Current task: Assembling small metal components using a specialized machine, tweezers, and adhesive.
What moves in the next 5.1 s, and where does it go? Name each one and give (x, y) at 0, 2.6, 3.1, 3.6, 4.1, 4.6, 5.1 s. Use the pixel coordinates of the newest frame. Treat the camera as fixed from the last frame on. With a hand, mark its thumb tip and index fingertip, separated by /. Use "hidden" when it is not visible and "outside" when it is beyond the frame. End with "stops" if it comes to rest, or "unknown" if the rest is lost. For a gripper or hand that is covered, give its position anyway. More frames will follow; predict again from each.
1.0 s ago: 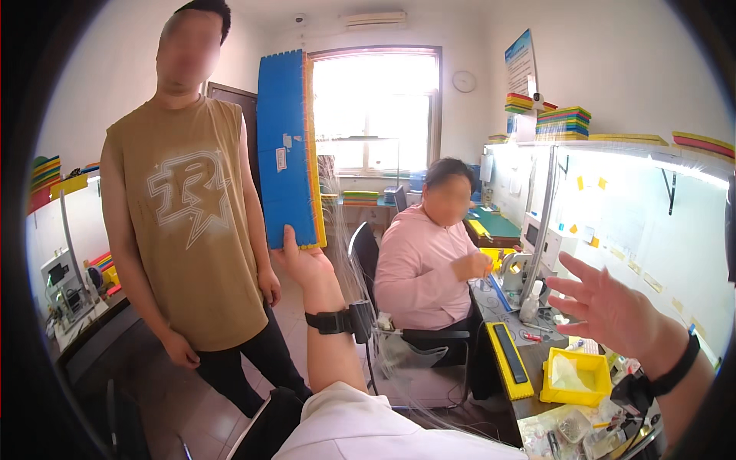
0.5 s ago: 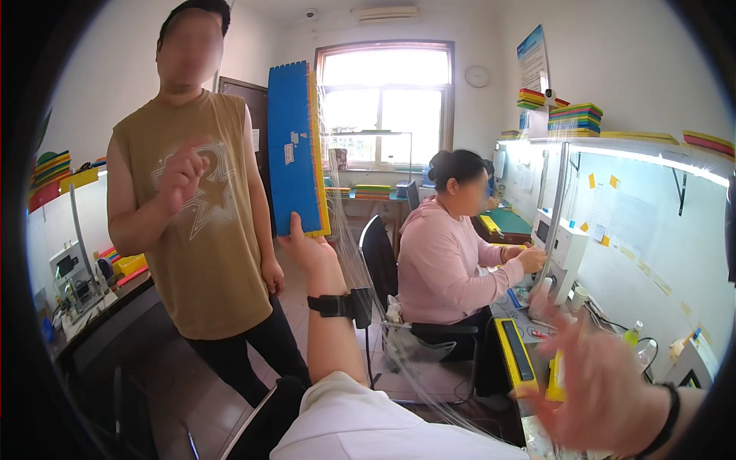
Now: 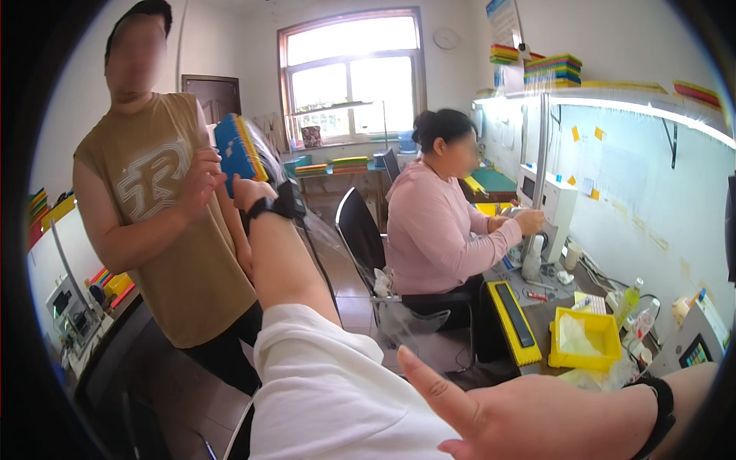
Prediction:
left hand: (240, 172)/(243, 181) (444, 150)/(438, 149) (431, 141)/(421, 140) (362, 85)/(361, 82) (508, 87)/(505, 82) (587, 354)/(595, 345) (613, 386)/(616, 381)

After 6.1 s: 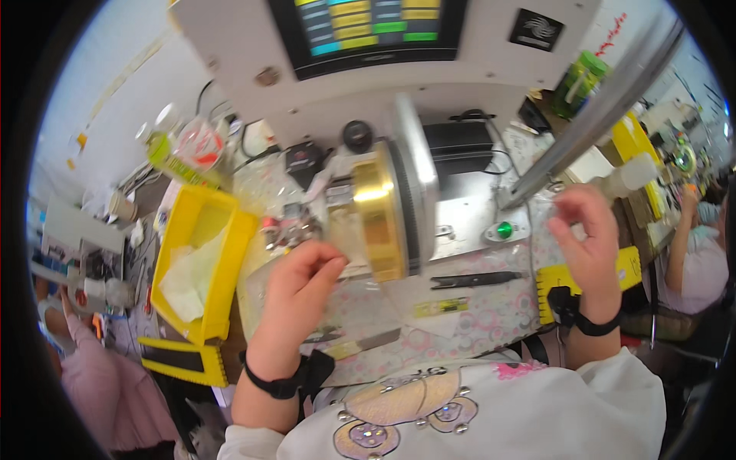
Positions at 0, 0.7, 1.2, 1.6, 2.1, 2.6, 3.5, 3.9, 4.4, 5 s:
left hand: (336, 267)/(338, 267) (321, 287)/(316, 268) (289, 312)/(292, 297) (269, 378)/(279, 356) (706, 161)/(650, 68) unknown

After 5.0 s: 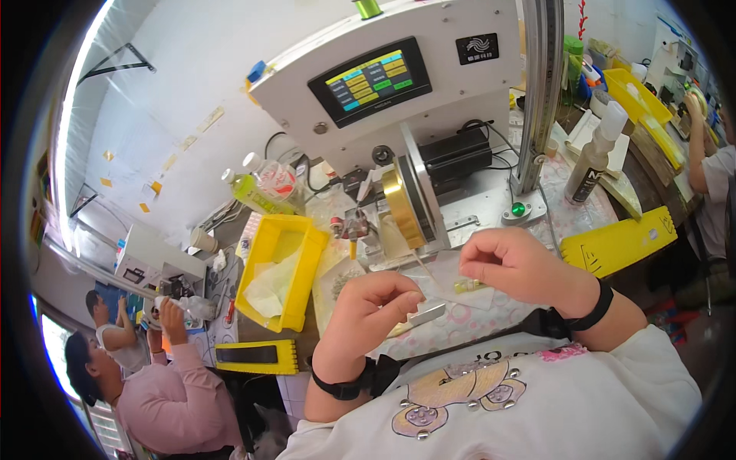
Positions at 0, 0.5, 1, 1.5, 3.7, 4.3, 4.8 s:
left hand: (416, 300)/(416, 295) (388, 249)/(379, 226) (398, 219)/(399, 226) (321, 230)/(325, 241) (242, 278)/(219, 269) (129, 384)/(140, 379) outside
right hand: (466, 267)/(468, 270) (439, 199)/(443, 202) (422, 206)/(417, 204) (454, 195)/(447, 194) unknown

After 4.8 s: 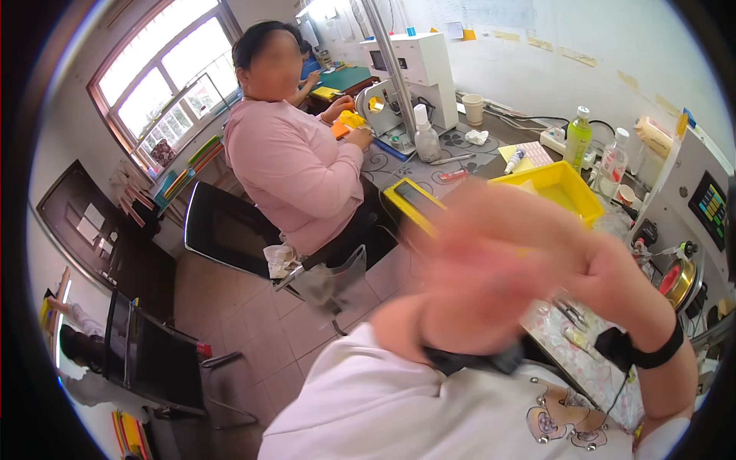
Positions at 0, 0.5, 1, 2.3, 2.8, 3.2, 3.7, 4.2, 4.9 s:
left hand: (456, 224)/(482, 237) (617, 294)/(640, 250) (635, 261)/(636, 256) (712, 281)/(720, 222) (660, 374)/(697, 345) (641, 297)/(660, 282) (615, 338)/(622, 330) (612, 366)/(624, 360) (654, 232)/(650, 231)
right hand: (569, 289)/(571, 272) (630, 321)/(651, 280) (625, 351)/(636, 323) (663, 318)/(674, 322) (624, 366)/(639, 371) (632, 351)/(646, 356) (615, 394)/(625, 370) (638, 437)/(651, 410) (697, 267)/(707, 265)

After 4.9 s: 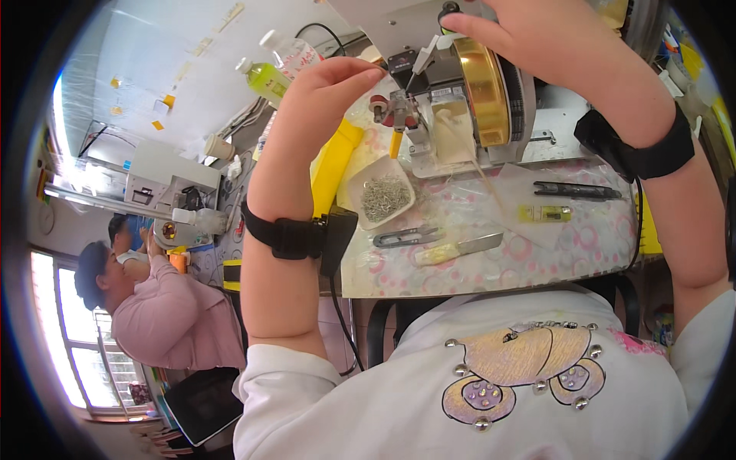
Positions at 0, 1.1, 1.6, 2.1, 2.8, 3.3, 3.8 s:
left hand: (371, 75)/(375, 75) (383, 86)/(377, 88) (416, 110)/(416, 107) (430, 214)/(431, 211) (402, 82)/(418, 86) (401, 88)/(408, 88) (427, 160)/(429, 155)
right hand: (464, 22)/outside (444, 28)/(477, 22) (442, 18)/(448, 13) (428, 131)/(413, 143) (433, 108)/(428, 118) (431, 112)/(428, 110) (505, 199)/(490, 183)

